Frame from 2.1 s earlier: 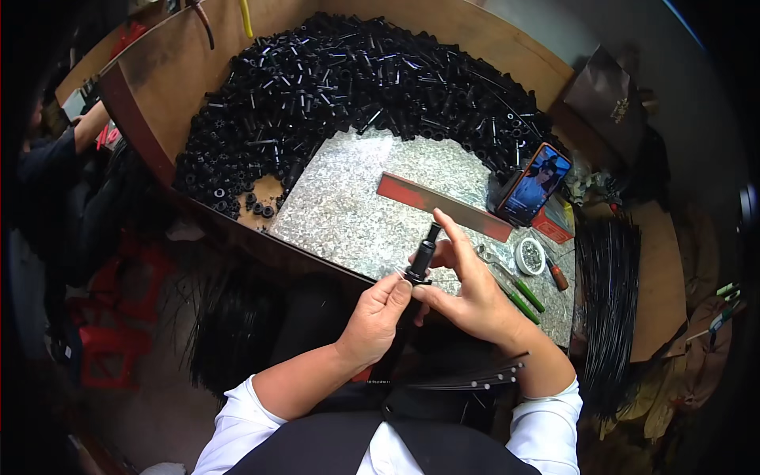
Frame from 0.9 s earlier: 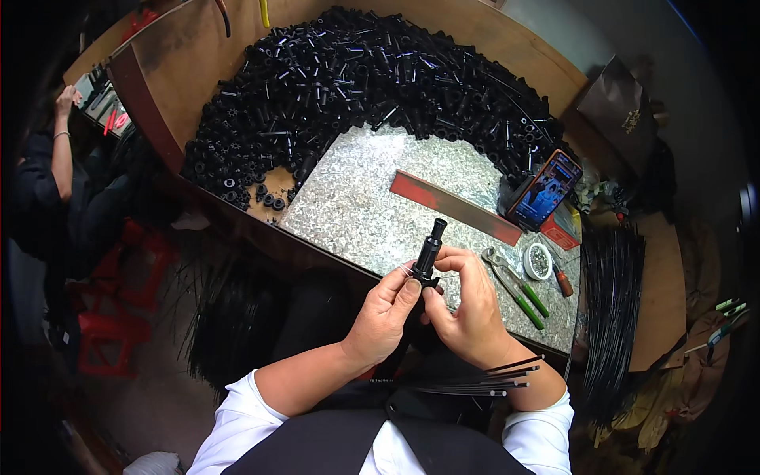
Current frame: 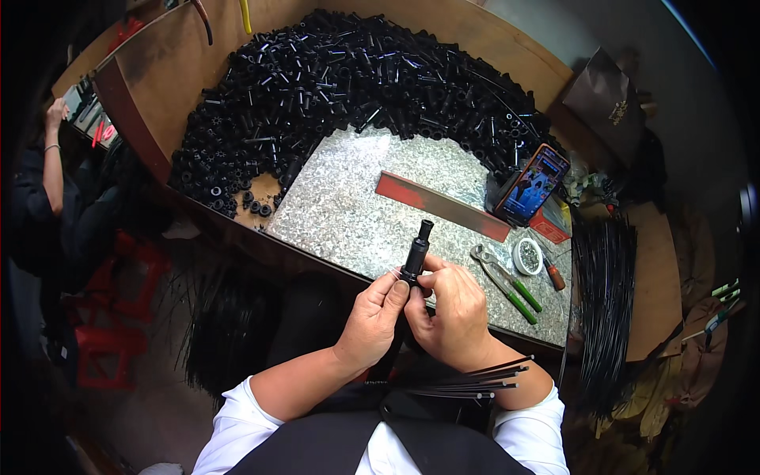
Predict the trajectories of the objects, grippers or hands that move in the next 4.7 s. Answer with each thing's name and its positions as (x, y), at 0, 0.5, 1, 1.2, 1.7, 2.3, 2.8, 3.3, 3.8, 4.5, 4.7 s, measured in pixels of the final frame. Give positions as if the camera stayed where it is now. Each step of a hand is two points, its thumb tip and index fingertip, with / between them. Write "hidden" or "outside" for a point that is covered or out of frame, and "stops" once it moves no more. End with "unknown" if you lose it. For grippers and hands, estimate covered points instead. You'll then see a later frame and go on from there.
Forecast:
black umbrella rib assembly with plastic runner: (410, 280) (410, 280) (412, 283) (412, 283) (416, 284) (405, 289) (397, 296) (390, 300) stops
left hand: (404, 282)/(425, 278) (406, 285)/(423, 274) (404, 287)/(425, 275) (404, 285)/(425, 274) (403, 284)/(427, 276) (400, 287)/(423, 282) (389, 284)/(407, 266) (391, 282)/(410, 275) (376, 271)/(398, 266) (383, 278)/(410, 265) (382, 279)/(404, 261)
right hand: (416, 292)/(427, 282) (420, 292)/(429, 280) (422, 289)/(430, 280) (423, 287)/(435, 276) (423, 292)/(441, 278) (407, 305)/(429, 282) (400, 309)/(399, 313) (398, 304)/(385, 305) (397, 296)/(385, 306) (397, 298)/(387, 307) (397, 304)/(393, 313)

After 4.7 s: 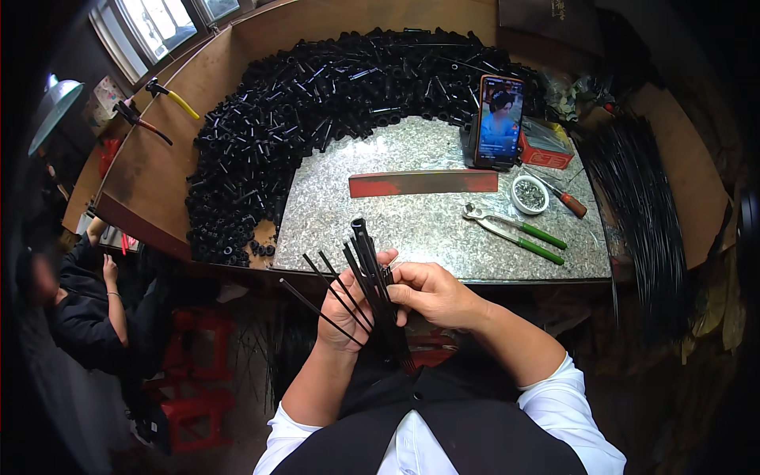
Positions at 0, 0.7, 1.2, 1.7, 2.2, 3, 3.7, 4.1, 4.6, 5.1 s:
black umbrella rib assembly with plastic runner: (378, 292) (361, 270) (336, 260) (323, 267) (322, 279) (306, 275) (309, 286) (330, 293) (315, 287) (327, 293)
green-handled pincers: (513, 230) (513, 230) (513, 230) (513, 230) (513, 230) (513, 230) (513, 230) (513, 230) (509, 226) (488, 224)
left hand: (358, 274)/(382, 250) (341, 257)/(351, 235) (338, 264)/(333, 250) (336, 272)/(323, 260) (333, 287)/(322, 269) (326, 273)/(305, 252) (332, 282)/(313, 270) (353, 288)/(339, 275) (344, 281)/(338, 280) (358, 283)/(353, 282)
right hand: (386, 291)/(388, 300) (369, 283)/(373, 287) (353, 277)/(360, 277) (342, 288)/(355, 289) (343, 297)/(355, 299) (331, 290)/(338, 293) (334, 294)/(343, 293) (375, 297)/(376, 279) (525, 241)/(535, 234) (504, 253)/(518, 245)

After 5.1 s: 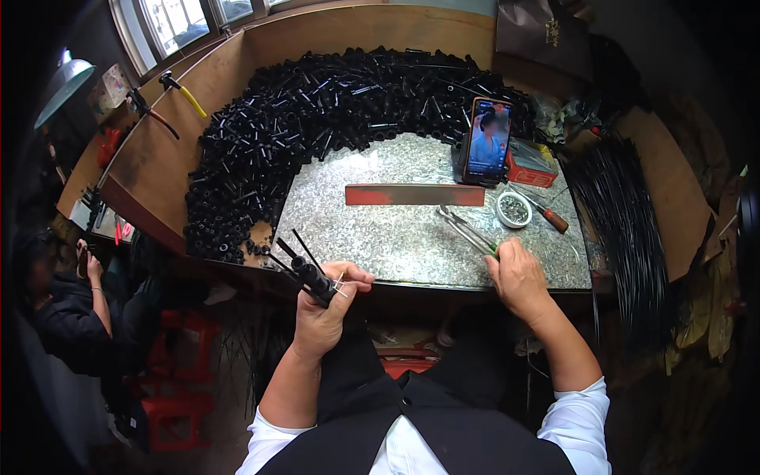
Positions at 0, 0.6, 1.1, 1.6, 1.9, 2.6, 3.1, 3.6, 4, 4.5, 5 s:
black umbrella rib assembly with plastic runner: (321, 289) (330, 299) (336, 297) (327, 300) (327, 305) (334, 291) (348, 298) (334, 298) (349, 305) (346, 305) (309, 287)
green-handled pincers: (474, 236) (425, 269) (413, 302) (400, 325) (401, 344) (410, 301) (413, 308) (410, 312) (421, 317) (419, 319) (438, 278)
left hand: (350, 281)/(346, 280) (366, 332)/(346, 274) (369, 329)/(362, 283) (364, 334)/(357, 300) (349, 345)/(357, 304) (375, 318)/(365, 286) (393, 330)/(364, 283) (367, 331)/(347, 279) (380, 345)/(361, 291) (381, 331)/(353, 298) (316, 304)/(332, 287)
right hand: (488, 263)/(501, 256) (454, 271)/(465, 248) (447, 317)/(449, 298) (426, 352)/(423, 321) (422, 364)/(421, 370) (428, 328)/(425, 290) (442, 331)/(432, 301) (433, 337)/(433, 320) (462, 323)/(453, 289) (454, 328)/(448, 299) (455, 318)/(465, 291)

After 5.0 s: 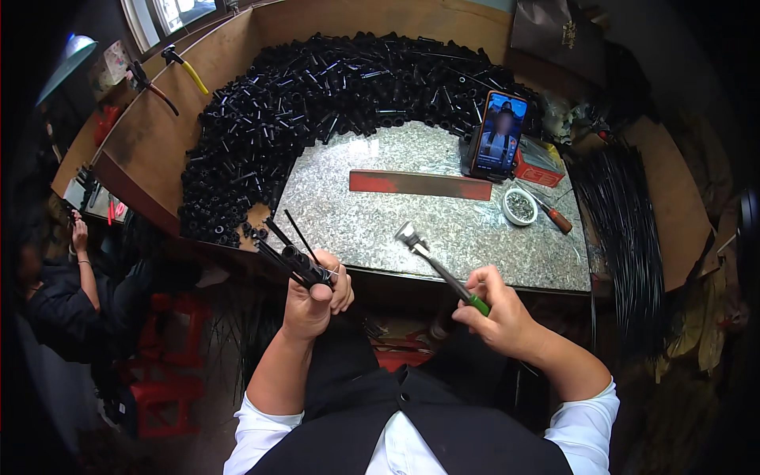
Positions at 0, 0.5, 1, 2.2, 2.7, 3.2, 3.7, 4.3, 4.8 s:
black umbrella rib assembly with plastic runner: (311, 275) (322, 281) (346, 284) (343, 298) (351, 319) (351, 308) (372, 304) (370, 296) (365, 290)
green-handled pincers: (443, 272) (458, 264) (446, 271) (429, 310) (432, 349) (428, 335) (441, 331) (430, 312) (431, 305)
left hand: (319, 295)/(334, 276) (357, 304)/(339, 287) (386, 317)/(359, 285) (379, 335)/(358, 294) (378, 361)/(387, 312) (382, 352)/(391, 303) (397, 349)/(403, 307) (397, 342)/(394, 301) (401, 322)/(394, 292)
right hand: (458, 314)/(470, 287) (482, 281)/(500, 271) (486, 266)/(502, 251) (465, 332)/(485, 316) (462, 386)/(455, 355) (462, 370)/(467, 333) (468, 364)/(463, 333) (467, 332)/(436, 304) (440, 323)/(445, 307)

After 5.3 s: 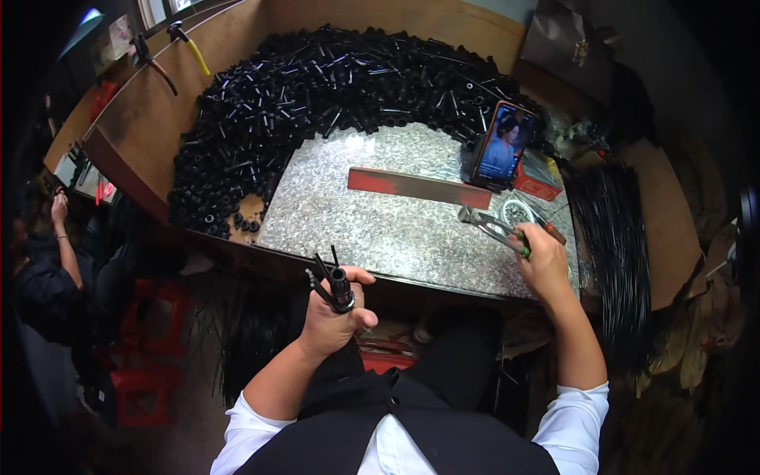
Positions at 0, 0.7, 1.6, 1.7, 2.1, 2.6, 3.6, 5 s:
black umbrella rib assembly with plastic runner: (341, 296) (351, 301) (371, 305) (375, 308) (371, 309) (364, 309) (357, 307) (336, 303)
green-handled pincers: (496, 230) (494, 214) (464, 306) (441, 317) (420, 313) (433, 307) (416, 317) (357, 276)
left hand: (376, 321)/(365, 278) (389, 328)/(378, 282) (404, 334)/(391, 282) (406, 340)/(393, 281) (402, 343)/(391, 282) (394, 343)/(385, 284) (388, 343)/(383, 286) (364, 344)/(368, 276)
right hand: (516, 241)/(520, 234) (518, 226)/(521, 220) (415, 305)/(417, 300) (398, 319)/(400, 314) (386, 321)/(388, 317) (381, 321)/(382, 315) (375, 317)/(377, 309) (378, 329)/(381, 304)

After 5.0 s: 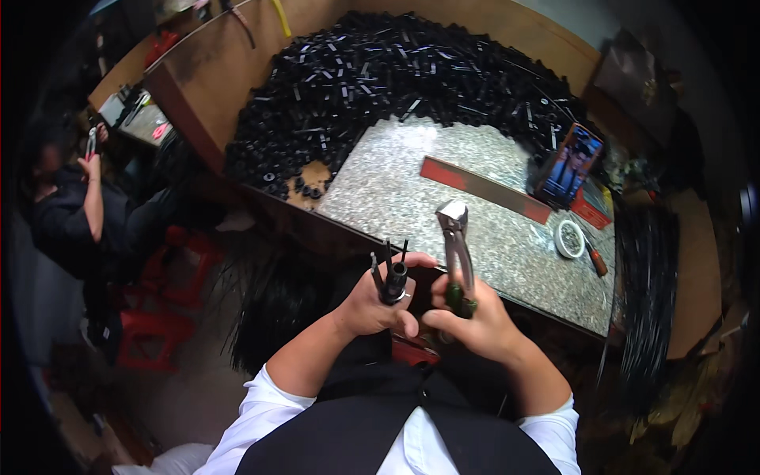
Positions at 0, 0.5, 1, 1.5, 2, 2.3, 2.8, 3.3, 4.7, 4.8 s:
black umbrella rib assembly with plastic runner: (393, 286) (389, 278) (397, 283) (395, 282) (395, 291) (364, 265) (294, 218) (620, 308) (485, 277) (489, 268)
green-handled pincers: (458, 259) (446, 312) (448, 308) (458, 313) (470, 324) (492, 300) (570, 266) (570, 266) hidden hidden
left hand: (416, 331)/(427, 265) (412, 331)/(429, 285) (428, 331)/(435, 287) (429, 329)/(430, 283) (428, 322)/(428, 306) (406, 293)/(409, 260) (275, 164)/(284, 204) (429, 315)/(444, 341) (510, 239)/(514, 212) (486, 212)/(496, 172)
right hand: (429, 319)/(436, 295) (476, 325)/(468, 286) (479, 320)/(474, 280) (482, 332)/(474, 284) (486, 341)/(473, 303) (471, 332)/(478, 280) (430, 360)/(424, 332) (559, 308)/(553, 305) (496, 261)/(491, 245) (501, 249)/(493, 241)

